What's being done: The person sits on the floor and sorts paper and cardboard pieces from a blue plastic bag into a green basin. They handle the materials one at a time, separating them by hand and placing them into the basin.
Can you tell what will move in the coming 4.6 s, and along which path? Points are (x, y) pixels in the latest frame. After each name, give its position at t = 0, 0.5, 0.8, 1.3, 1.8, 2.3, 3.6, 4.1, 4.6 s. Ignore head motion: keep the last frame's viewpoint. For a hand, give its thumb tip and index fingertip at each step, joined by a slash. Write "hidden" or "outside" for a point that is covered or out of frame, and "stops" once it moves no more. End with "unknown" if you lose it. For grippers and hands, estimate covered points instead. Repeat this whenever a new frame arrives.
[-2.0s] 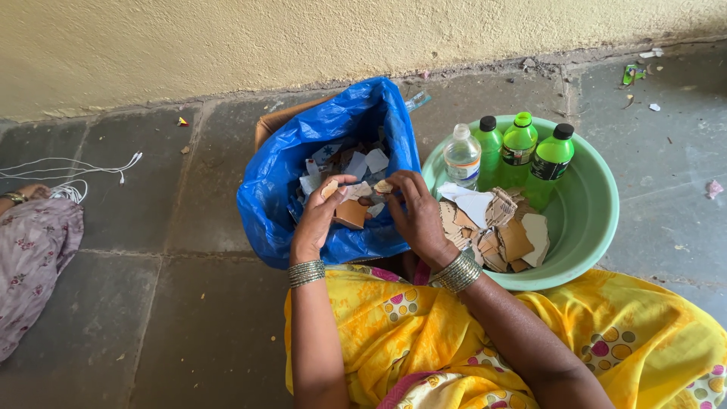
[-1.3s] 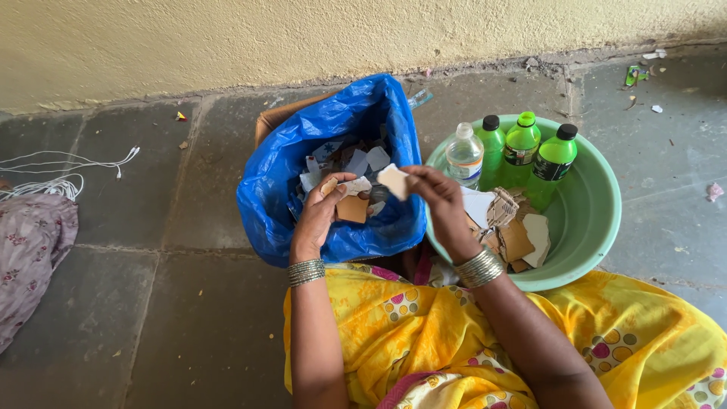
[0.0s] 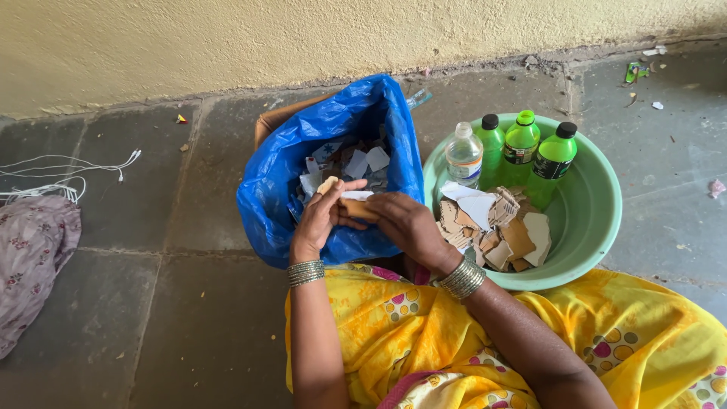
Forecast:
brown and white cardboard scraps: (357, 207) (368, 218) (379, 202) hidden hidden hidden hidden hidden hidden
torn corrugated cardboard piece: hidden hidden hidden hidden hidden hidden (328, 174) (373, 191) (401, 170)
white and green carton piece: hidden hidden hidden hidden hidden hidden (343, 199) (367, 217) (383, 229)
left hand: (336, 180)/(364, 180) (366, 213)/(373, 194) (371, 211)/(375, 178) (332, 179)/(327, 163) (303, 176)/(299, 166) (339, 165)/(339, 162) (320, 175)/(310, 166) (369, 181)/(376, 165) (399, 205)/(382, 149)
right hand: (378, 222)/(370, 203) (378, 222)/(367, 213) (392, 206)/(381, 196) (441, 170)/(449, 162) (364, 245)/(362, 227) (365, 246)/(362, 229) (367, 246)/(363, 230) (382, 217)/(378, 192) (424, 183)/(423, 166)

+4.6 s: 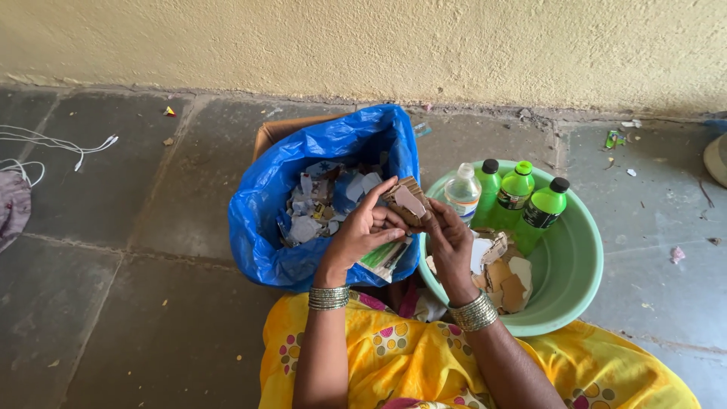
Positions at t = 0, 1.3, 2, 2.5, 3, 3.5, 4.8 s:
white and green carton piece: (384, 257) (370, 237) hidden hidden hidden hidden hidden
small brown cardboard scrap: hidden (384, 197) (429, 213) hidden hidden hidden hidden
white rectangular paper piece: hidden hidden hidden (301, 231) (290, 217) (273, 220) (276, 223)
left hand: (403, 235)/(393, 178) (377, 215)/(372, 198) (360, 211)/(361, 204) (359, 244)/(349, 225) (273, 212)/(267, 195) (320, 210)/(314, 193) (352, 183)/(352, 174)
right hand: (428, 217)/(427, 200) (471, 207)/(478, 196) (440, 215)/(443, 206) (467, 212)/(453, 209) (404, 247)/(390, 227) (361, 287)/(363, 259) (363, 298)/(377, 283)

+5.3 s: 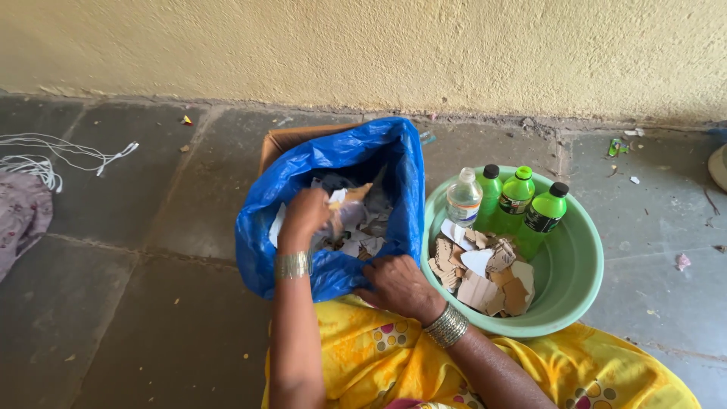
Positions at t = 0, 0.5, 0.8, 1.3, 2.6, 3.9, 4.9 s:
handful of cardboard and paper scraps: (346, 202) (350, 224) (352, 227) (346, 222) (328, 218) hidden hidden
left hand: (330, 210)/(325, 211) (344, 228)/(346, 219) (347, 232)/(349, 226) (338, 223)/(342, 222) (323, 212)/(334, 218) (330, 215)/(326, 200) (355, 198)/(358, 185)
right hand: (356, 295)/(373, 280) (364, 256)/(366, 250) (368, 207)/(382, 185) (463, 194)/(468, 183) (400, 217)/(400, 210) (424, 223)/(419, 220) (396, 246)/(388, 240)

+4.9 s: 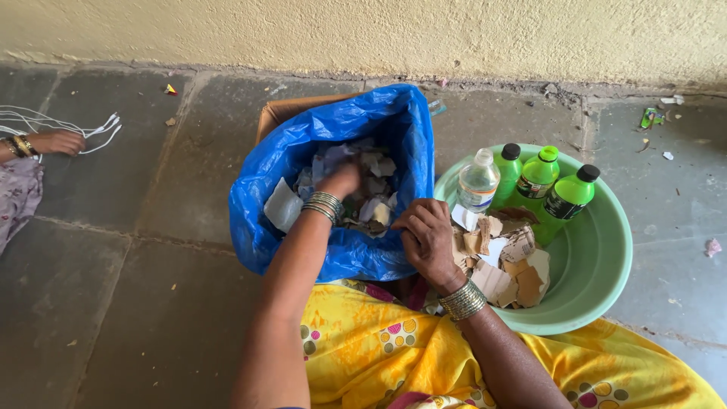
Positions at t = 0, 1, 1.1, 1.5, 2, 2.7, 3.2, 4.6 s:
ribbed tan cardboard piece: hidden hidden hidden hidden hidden (340, 184) (371, 211) hidden
blue and white paper scraps: hidden hidden hidden hidden hidden (326, 162) (359, 194) (354, 181)
left hand: (360, 173)/(363, 159) (353, 209)/(351, 203) (345, 194)/(345, 181) (361, 209)/(366, 194) (357, 215)/(354, 185) (336, 184)/(325, 182) (374, 219)/(368, 214) (366, 214)/(369, 199)
right hand: (407, 233)/(398, 226) (409, 231)/(401, 231) (410, 230)/(401, 231) (411, 231)/(401, 233) (410, 230)/(399, 233) (411, 229)/(401, 230) (391, 229)/(396, 213) (434, 211)/(434, 195)

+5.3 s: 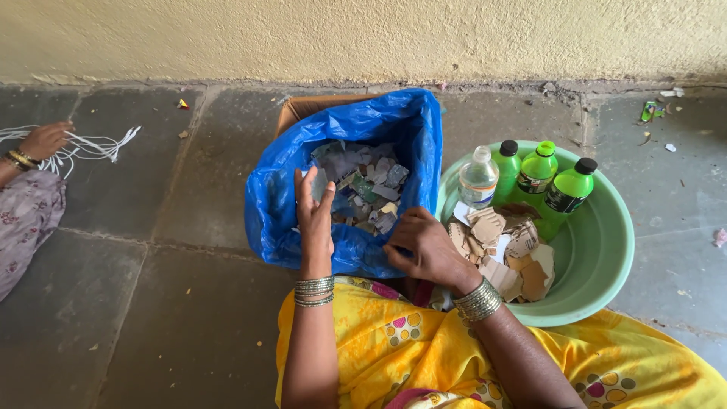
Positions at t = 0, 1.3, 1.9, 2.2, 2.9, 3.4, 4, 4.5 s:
blue plastic bag: (345, 185) (347, 196) (351, 198) (350, 199) (352, 198) (349, 193) stops
bunch of crumpled white paper scraps: hidden hidden hidden hidden (367, 192) (351, 186) (338, 191) (337, 192)
left hand: (332, 184)/(317, 166) (339, 171)/(339, 164) (396, 237)/(402, 191) (393, 209)/(396, 201) (355, 202)/(344, 174) (340, 199)/(329, 167) (345, 184)/(351, 170) (342, 182)/(335, 166)
right hand: (386, 250)/(391, 246) (392, 275)/(405, 277) (395, 278)/(404, 278) (394, 279)/(400, 277) (389, 274)/(390, 266) (368, 215)/(390, 172) (348, 216)/(342, 193) (375, 215)/(367, 200)

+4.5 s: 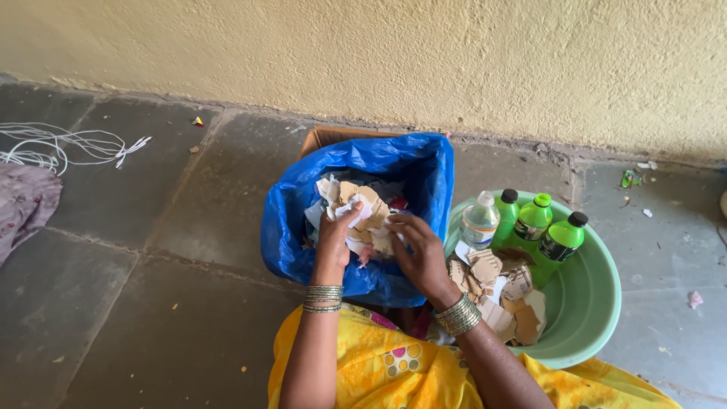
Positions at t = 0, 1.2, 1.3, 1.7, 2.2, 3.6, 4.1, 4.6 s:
bunch of crumpled white paper scraps: (356, 214) (387, 233) (387, 232) (384, 229) (384, 229) (386, 231) stops
flat brown cardboard piece: hidden (396, 227) (399, 228) (394, 227) (407, 224) (511, 277) stops
left hand: (360, 206)/(353, 191) (396, 251)/(397, 220) (393, 252)/(397, 218) (392, 253)/(397, 221) (395, 249)/(397, 223) (391, 242)/(391, 214) (397, 255)/(401, 233) (392, 248)/(395, 221)
right hand: (392, 238)/(386, 223) (454, 215)/(447, 210) (432, 225)/(428, 210) (401, 236)/(408, 216) (421, 222)/(423, 216) (437, 226)/(436, 216) (419, 226)/(419, 223) (477, 211)/(480, 208)

